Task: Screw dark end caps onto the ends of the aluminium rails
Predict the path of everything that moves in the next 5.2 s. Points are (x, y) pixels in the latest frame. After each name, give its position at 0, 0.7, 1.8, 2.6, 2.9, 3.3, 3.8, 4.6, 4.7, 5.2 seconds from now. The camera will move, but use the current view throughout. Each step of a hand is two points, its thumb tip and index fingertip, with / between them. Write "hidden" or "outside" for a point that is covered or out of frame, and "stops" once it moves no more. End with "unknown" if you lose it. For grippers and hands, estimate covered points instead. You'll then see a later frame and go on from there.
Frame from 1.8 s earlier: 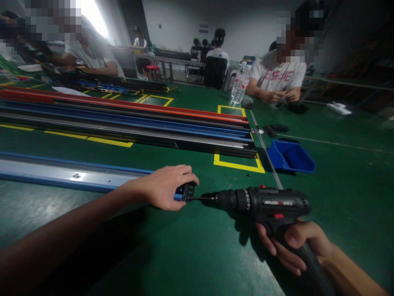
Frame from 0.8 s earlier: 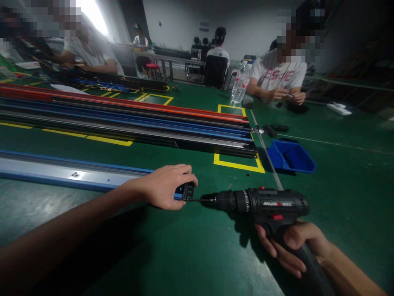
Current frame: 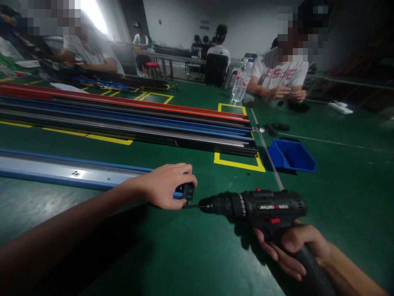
black cordless drill: (271, 213) (297, 203) (292, 199) (286, 206) stops
small dark screw: (187, 206) (201, 210) hidden (193, 182) (193, 182) (194, 182) (194, 181) hidden hidden hidden
left hand: (183, 201)/(192, 189) (191, 205)/(201, 191) (195, 182)/(196, 190) (192, 175)/(192, 186) (192, 175)/(192, 186) (193, 174)/(197, 182) (194, 173)/(198, 181) (195, 177)/(193, 186) stops
right hand: (285, 246)/(261, 240) (313, 237)/(284, 229) (306, 233)/(278, 222) (301, 240)/(273, 230) (300, 240)/(272, 231) (301, 240)/(273, 230) (301, 240)/(272, 230) stops

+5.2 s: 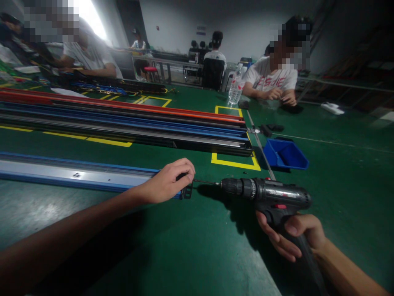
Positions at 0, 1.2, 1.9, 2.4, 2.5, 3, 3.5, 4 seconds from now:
black cordless drill: (278, 200) (279, 200) (275, 199) (272, 202) (273, 202) (272, 203) stops
small dark screw: hidden (192, 181) (191, 184) (188, 193) (188, 193) (187, 194) (186, 197) (185, 197)
left hand: (194, 175)/(191, 183) (190, 165)/(194, 175) (184, 201)/(197, 176) (182, 199)/(196, 177) (182, 199)/(196, 177) (182, 199)/(195, 179) stops

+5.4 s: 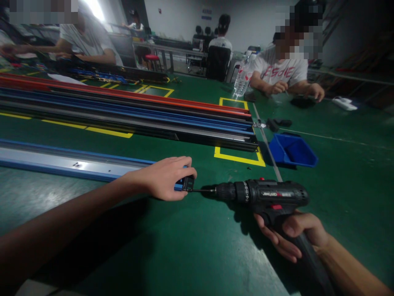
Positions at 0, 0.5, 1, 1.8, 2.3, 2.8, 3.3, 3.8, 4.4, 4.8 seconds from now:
black cordless drill: (275, 201) (272, 202) (277, 197) (278, 198) (285, 198) (283, 197) (284, 198) (287, 197) stops
left hand: (185, 192)/(193, 181) (185, 192)/(192, 183) (186, 193)/(191, 183) (189, 187)/(188, 187) (191, 181)/(193, 182) (194, 167)/(204, 168) (201, 167)/(200, 165) (201, 165)/(199, 166) (199, 168)/(197, 169) (201, 168)/(197, 168)
right hand: (288, 231)/(262, 224) (286, 235)/(260, 226) (288, 227)/(262, 219) (290, 228)/(264, 219) (300, 230)/(272, 223) (299, 228)/(272, 221) (300, 228)/(273, 221) (300, 225)/(273, 219) (293, 212)/(273, 220) (294, 212)/(275, 221)

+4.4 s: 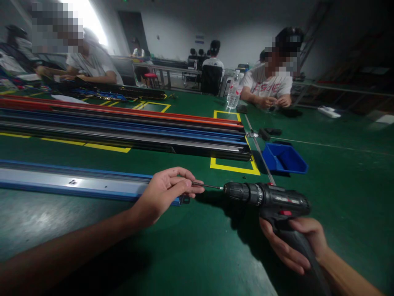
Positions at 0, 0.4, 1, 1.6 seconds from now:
left hand: (194, 180)/(192, 181) (196, 181)/(193, 180) (182, 183)/(187, 164) (179, 207)/(192, 180)

